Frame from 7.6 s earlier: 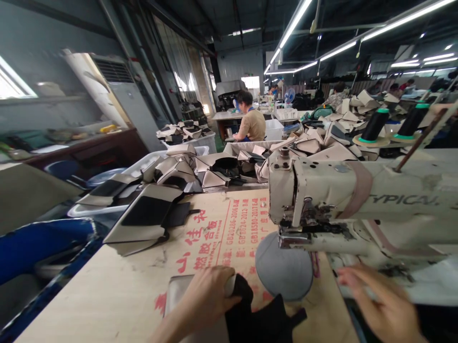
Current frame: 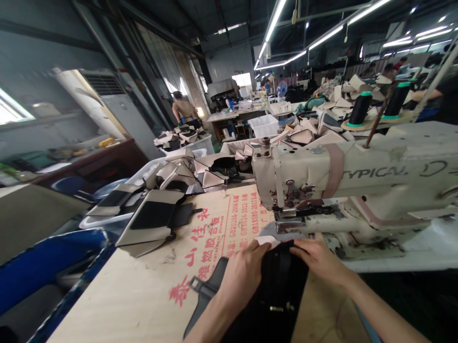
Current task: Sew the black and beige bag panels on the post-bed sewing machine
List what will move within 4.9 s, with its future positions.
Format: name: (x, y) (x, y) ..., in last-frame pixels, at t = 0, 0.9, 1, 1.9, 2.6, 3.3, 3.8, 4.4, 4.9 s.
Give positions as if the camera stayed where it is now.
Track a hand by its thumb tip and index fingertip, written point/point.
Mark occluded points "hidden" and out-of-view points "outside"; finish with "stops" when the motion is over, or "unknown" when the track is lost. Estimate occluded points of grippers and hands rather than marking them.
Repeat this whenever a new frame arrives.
black and beige bag panel with buckle: (265, 300) (270, 288) (270, 289) (270, 298) (282, 302) (273, 293) (275, 289) (275, 288) (272, 301)
right hand: (290, 250)/(282, 251) (292, 252)/(286, 254) (292, 255)/(285, 254) (299, 278)/(281, 276) (300, 277)/(286, 277) (286, 253)/(287, 257) (286, 247)/(284, 251) (285, 245)/(277, 242) (282, 240)/(280, 244)

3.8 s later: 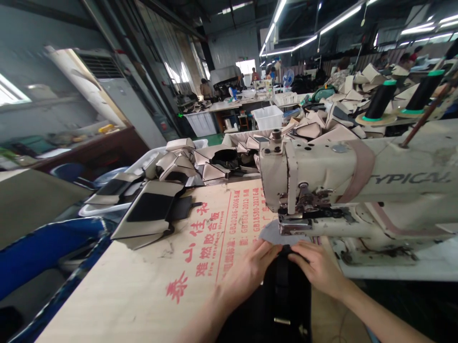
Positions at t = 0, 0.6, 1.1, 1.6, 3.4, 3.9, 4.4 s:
black and beige bag panel with buckle: (279, 303) (279, 303) (275, 317) (251, 318) (238, 251) (226, 260) (226, 255)
left hand: (275, 261)/(288, 250) (277, 253)/(286, 252) (277, 247)/(284, 249) (258, 268)/(274, 267) unknown
right hand: (292, 256)/(289, 259) (291, 253)/(282, 249) (288, 247)/(285, 252) (290, 253)/(290, 260) (280, 225)/(271, 229) stops

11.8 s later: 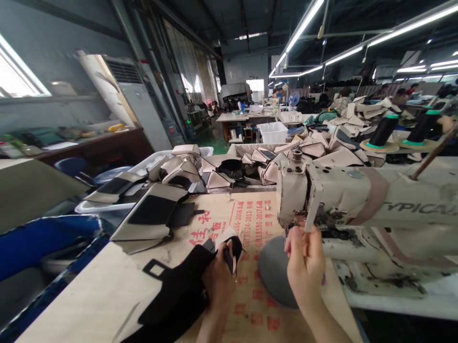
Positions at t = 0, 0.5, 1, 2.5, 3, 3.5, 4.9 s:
black and beige bag panel with buckle: (182, 291) (144, 298) (247, 267) (246, 338) (273, 330) (299, 323) (302, 340)
left hand: (231, 249)/(228, 247) (195, 277)/(203, 277) (261, 210)/(259, 213) (217, 336)/(207, 309) (287, 256)/(285, 242) (271, 286)/(274, 269) (292, 319)/(301, 303)
right hand: (289, 240)/(289, 228) (275, 287)/(264, 264) (290, 233)/(290, 230) (270, 313)/(263, 288) unknown

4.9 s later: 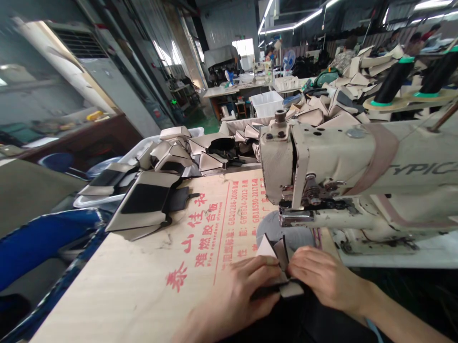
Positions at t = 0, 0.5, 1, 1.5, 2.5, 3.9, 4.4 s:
black and beige bag panel with buckle: (290, 314) (293, 317) (294, 319) (292, 304) (297, 306) (265, 258) (237, 263)
left hand: (280, 296)/(289, 280) (284, 257)/(280, 272) (281, 244)/(282, 253) (270, 255)/(280, 243) (270, 238)/(279, 231) (276, 202)/(276, 203) (274, 237)/(273, 240)
right hand: (303, 279)/(288, 279) (299, 275)/(292, 276) (296, 260)/(288, 257) (295, 253)/(289, 251) (298, 242)/(289, 240) (282, 220)/(274, 220) (283, 219)/(274, 222)

